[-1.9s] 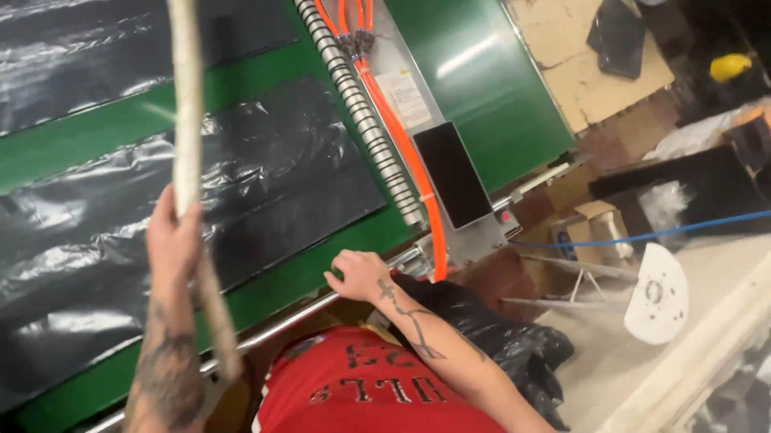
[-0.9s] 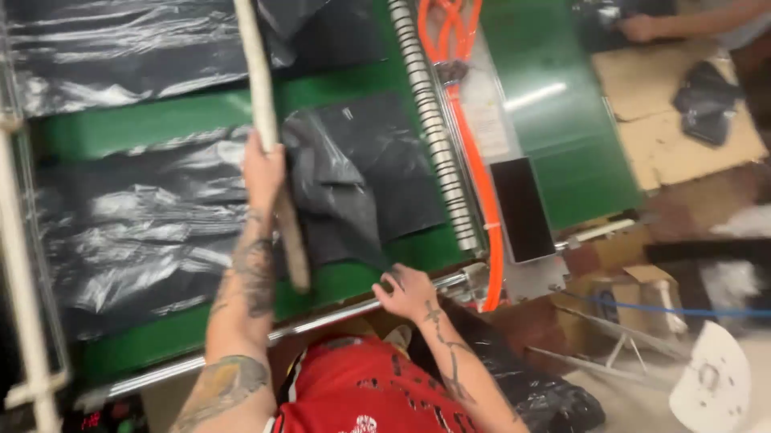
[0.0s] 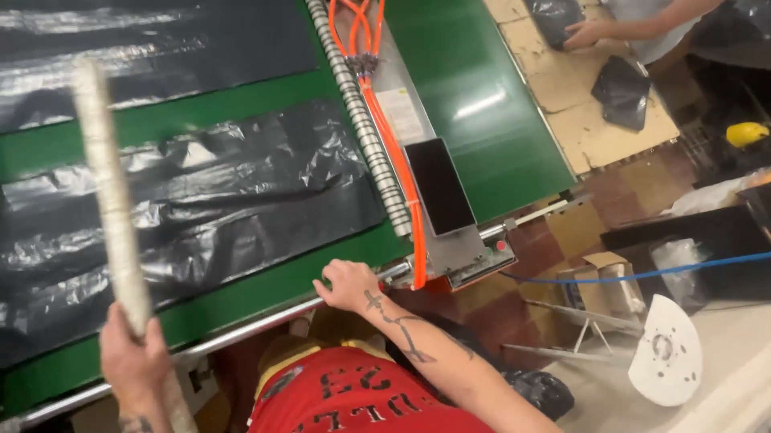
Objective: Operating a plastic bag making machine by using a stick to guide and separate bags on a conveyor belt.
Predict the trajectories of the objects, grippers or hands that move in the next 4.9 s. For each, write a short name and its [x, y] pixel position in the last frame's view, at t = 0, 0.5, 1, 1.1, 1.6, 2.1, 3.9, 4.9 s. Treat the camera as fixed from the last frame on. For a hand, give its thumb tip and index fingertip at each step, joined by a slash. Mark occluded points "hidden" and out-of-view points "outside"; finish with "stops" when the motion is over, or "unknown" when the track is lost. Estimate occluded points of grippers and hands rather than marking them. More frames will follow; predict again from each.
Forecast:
long white wrapped stick: [125, 271] [239, 193] [317, 140] [321, 138] [170, 204] [4, 279] [28, 236] [69, 239]
right hand: [316, 282]/[333, 284] [328, 305]/[323, 289] [328, 303]/[330, 291] [328, 304]/[330, 292] [313, 289]/[325, 264] [292, 263]/[304, 234] [304, 272]/[317, 259] [305, 272]/[318, 276]

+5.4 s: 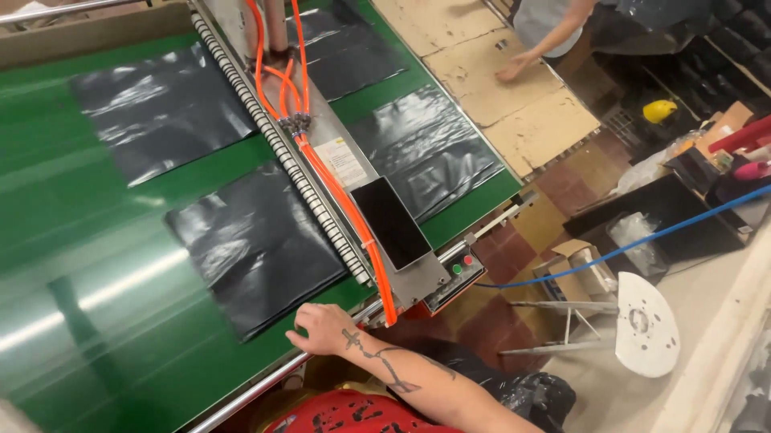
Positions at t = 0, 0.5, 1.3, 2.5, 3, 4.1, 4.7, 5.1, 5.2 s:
long white wrapped stick: outside outside [212, 192] outside outside [109, 296] outside [194, 204] [229, 192]
right hand: [289, 333]/[304, 332] [312, 328]/[332, 331] [314, 333]/[323, 332] [312, 359]/[308, 327] [311, 351]/[317, 333] [303, 355]/[315, 328] [297, 323]/[303, 307] [300, 329]/[310, 322] [299, 331]/[310, 324]

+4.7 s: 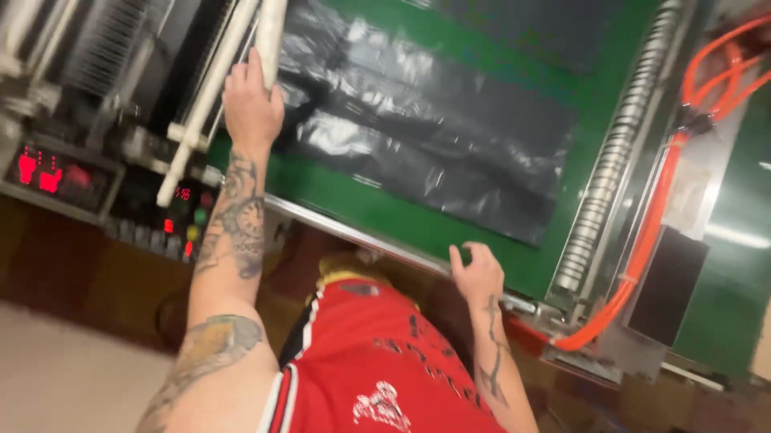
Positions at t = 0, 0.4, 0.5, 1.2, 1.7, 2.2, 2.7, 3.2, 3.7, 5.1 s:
long white wrapped stick: [266, 54] [486, 88] [514, 105] [374, 105] [286, 35] [516, 87] [503, 80] [313, 109] [448, 47] [293, 47]
left hand: [276, 88]/[254, 50] [479, 110]/[474, 87] [505, 132]/[503, 104] [363, 147]/[358, 115] [294, 89]/[275, 52] [505, 122]/[510, 87] [497, 98]/[497, 70] [317, 170]/[298, 138] [446, 79]/[438, 49] [304, 67]/[288, 38]
right hand: [454, 247]/[466, 242] [448, 252]/[455, 255] [446, 253]/[453, 256] [447, 248]/[458, 245] [452, 259]/[464, 261] [442, 258]/[453, 262] [445, 256]/[454, 262] [454, 257]/[461, 264] [442, 279]/[459, 262] outside

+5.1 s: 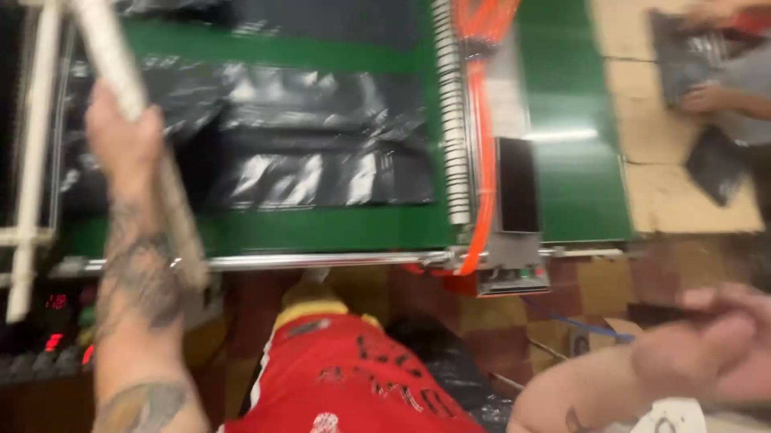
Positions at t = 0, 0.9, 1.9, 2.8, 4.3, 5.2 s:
long white wrapped stick: [130, 96] [373, 98] [257, 52] [247, 151] [262, 150] [249, 88]
left hand: [152, 113]/[121, 89] [387, 127]/[365, 88] [273, 75]/[258, 46] [243, 196]/[226, 163] [253, 209]/[238, 182] [303, 89]/[303, 71]
right hand: [734, 322]/[729, 304] [583, 332]/[611, 317] [367, 234]/[375, 230] [357, 225]/[372, 204] [366, 242]/[376, 243] [354, 254]/[355, 246]

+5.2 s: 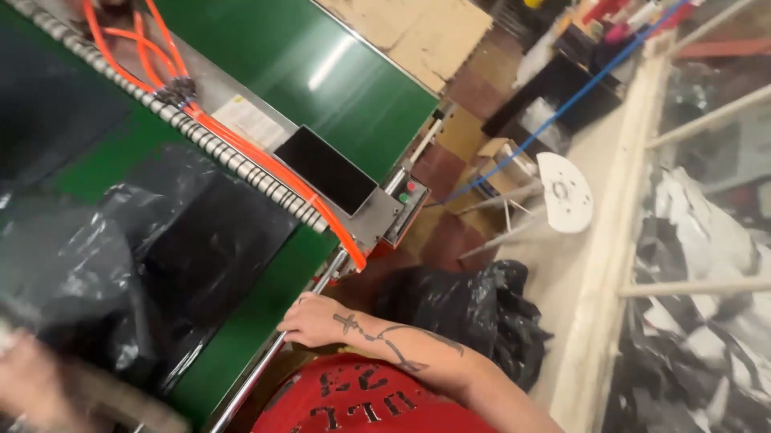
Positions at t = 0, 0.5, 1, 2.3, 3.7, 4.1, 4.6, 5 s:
long white wrapped stick: [18, 346] [145, 187] [66, 429] [150, 224] [110, 399] [114, 415] [115, 418] outside
left hand: [76, 285]/[54, 273] [159, 207]/[156, 206] outside [184, 227]/[128, 219] [170, 429]/outside [171, 425]/outside [166, 421]/outside outside
right hand: [284, 340]/[278, 332] [284, 347]/[283, 338] [286, 335]/[272, 317] [255, 340]/[263, 314] [282, 344]/[274, 322] [281, 346]/[277, 323] [288, 336]/[275, 311] [286, 332]/[284, 305]

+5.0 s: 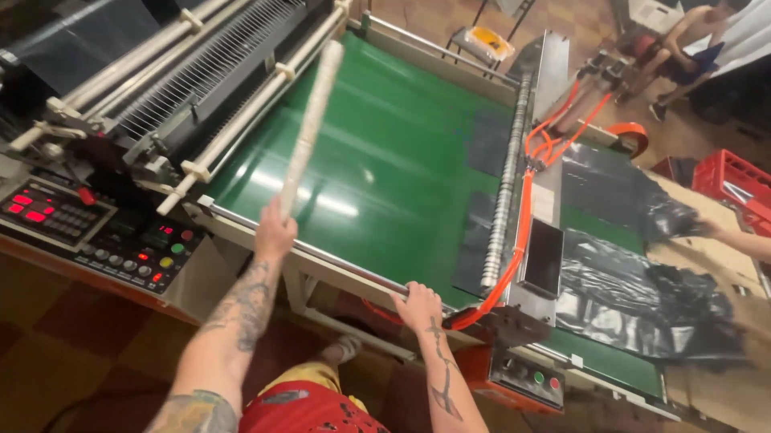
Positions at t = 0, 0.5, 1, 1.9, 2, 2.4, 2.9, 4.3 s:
long white wrapped stick: [292, 186] [297, 115] [435, 176] [304, 185] [291, 182] [264, 112] [337, 123] [274, 96]
left hand: [291, 221]/[279, 197] [296, 140]/[289, 117] [430, 176]/[435, 174] [299, 217]/[286, 197] [290, 207]/[276, 189] [264, 145]/[254, 118] [337, 145]/[330, 129] [271, 135]/[267, 107]
right hand: [391, 296]/[409, 292] [389, 270]/[403, 291] [386, 279]/[395, 292] [383, 260]/[400, 256] [381, 263]/[398, 260] [377, 268]/[394, 267] stops

